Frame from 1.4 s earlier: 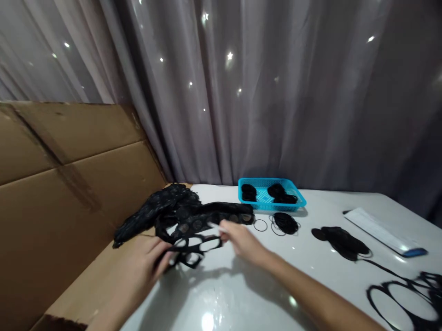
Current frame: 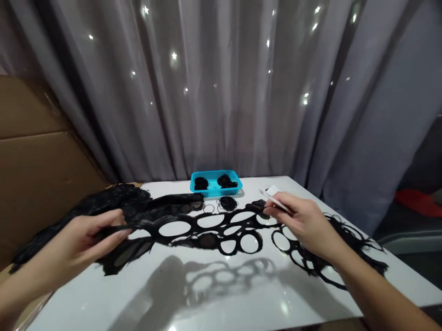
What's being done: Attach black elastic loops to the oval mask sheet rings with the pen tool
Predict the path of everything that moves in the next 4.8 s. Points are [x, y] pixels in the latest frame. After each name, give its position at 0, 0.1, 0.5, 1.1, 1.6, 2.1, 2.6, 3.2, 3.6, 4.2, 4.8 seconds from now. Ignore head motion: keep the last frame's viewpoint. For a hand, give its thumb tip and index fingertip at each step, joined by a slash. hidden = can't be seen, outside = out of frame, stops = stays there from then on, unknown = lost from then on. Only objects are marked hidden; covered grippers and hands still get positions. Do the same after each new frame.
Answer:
white pen tool: [276, 202] [300, 196] [262, 196] [293, 214] [261, 272] [262, 275] [267, 237] [240, 278] outside [219, 271] [219, 282]
black mesh sheet with oval rings: [190, 234] [191, 233] [211, 260] [219, 259] stops
black mesh disc: hidden hidden [239, 278] [235, 271] [235, 271] [235, 271] [249, 217] hidden hidden hidden hidden
right hand: [264, 205]/[271, 215] [284, 199]/[287, 205] [256, 201]/[262, 210] [273, 199]/[261, 207] [237, 267]/[244, 274] [241, 272]/[244, 279] [252, 228]/[251, 236] [219, 280]/[218, 285] [221, 296]/[216, 296] [198, 272]/[198, 281] [197, 289]/[199, 297]

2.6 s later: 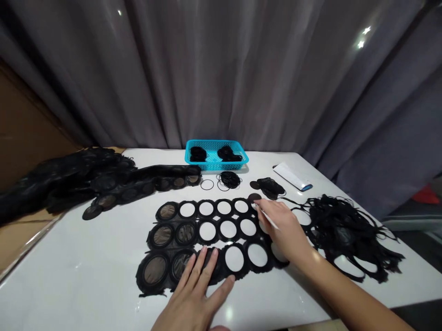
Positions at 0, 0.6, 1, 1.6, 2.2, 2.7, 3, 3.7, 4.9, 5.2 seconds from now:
white pen tool: [266, 217] [229, 258] [234, 308] [204, 252] [201, 263] [209, 224] [176, 265] [172, 274] [174, 230] [174, 230]
left hand: [227, 325]/[237, 276] outside/[209, 282] [203, 329]/[211, 281] outside/[185, 285] outside/[184, 292] outside/[177, 293] outside/[155, 301] outside/[157, 301] [162, 283]/[164, 257] [162, 283]/[164, 257]
right hand: [257, 212]/[254, 219] [214, 271]/[213, 277] [215, 286]/[209, 286] [188, 262]/[187, 273] [187, 280]/[188, 291] [189, 224]/[183, 228] [158, 281]/[153, 290] [154, 298]/[158, 299] [161, 245]/[160, 249] [161, 246]/[162, 250]

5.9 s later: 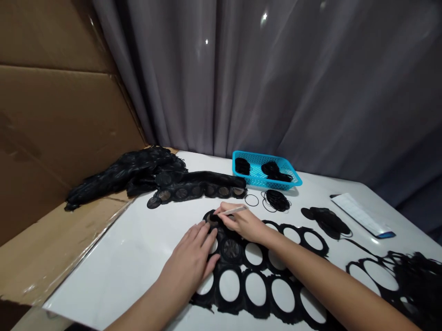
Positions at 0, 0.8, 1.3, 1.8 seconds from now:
white pen tool: [231, 211] [222, 223] [253, 236] [250, 239]
left hand: [214, 254]/[215, 235] [216, 253]/[216, 233] [222, 282]/[233, 257] [218, 288]/[236, 262]
right hand: [220, 213]/[218, 219] [222, 209]/[220, 215] [238, 239]/[236, 246] [235, 250]/[243, 256]

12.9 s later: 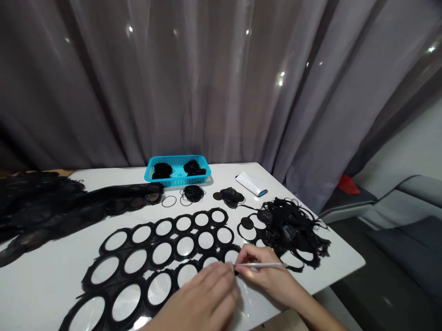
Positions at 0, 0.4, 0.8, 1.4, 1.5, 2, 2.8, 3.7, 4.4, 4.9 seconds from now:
white pen tool: [261, 266] [259, 264] [258, 263] [259, 265] [257, 268] [267, 255] [245, 232] [232, 210] [233, 213] [232, 228]
left hand: [225, 318]/[239, 293] [215, 310]/[232, 276] [214, 311]/[232, 277] [213, 311]/[232, 275] [213, 311]/[233, 275] [210, 314]/[232, 277] [218, 286]/[226, 252] [216, 261]/[220, 233] [215, 261]/[224, 239] [213, 262]/[223, 237]
right hand: [237, 265]/[240, 270] [239, 267]/[239, 272] [239, 267]/[239, 272] [239, 267]/[238, 272] [239, 270]/[240, 275] [255, 237]/[248, 237] [226, 236]/[232, 239] [218, 217]/[224, 220] [219, 219]/[224, 221] [218, 225]/[217, 229]

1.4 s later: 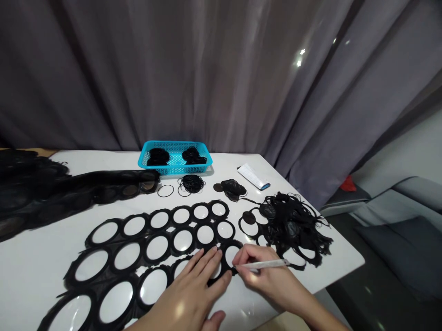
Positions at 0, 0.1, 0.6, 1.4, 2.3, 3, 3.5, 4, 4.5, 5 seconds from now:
white pen tool: [262, 265] [261, 268] [270, 254] [248, 229] [235, 205] [236, 207] [234, 223] [250, 187] [216, 210] [231, 189]
left hand: [211, 310]/[233, 274] [211, 309]/[234, 274] [207, 311]/[232, 275] [217, 283]/[226, 248] [215, 257]/[220, 227] [214, 258]/[225, 235] [211, 258]/[223, 232] [208, 258]/[212, 225] [196, 255]/[197, 226] [195, 255]/[197, 228]
right hand: [240, 266]/[240, 272] [241, 268]/[242, 274] [258, 234]/[251, 233] [227, 233]/[234, 235] [219, 211]/[225, 214] [219, 213]/[225, 216] [218, 219]/[216, 223] [233, 187]/[236, 193] [199, 218]/[206, 219] [219, 191]/[219, 196]

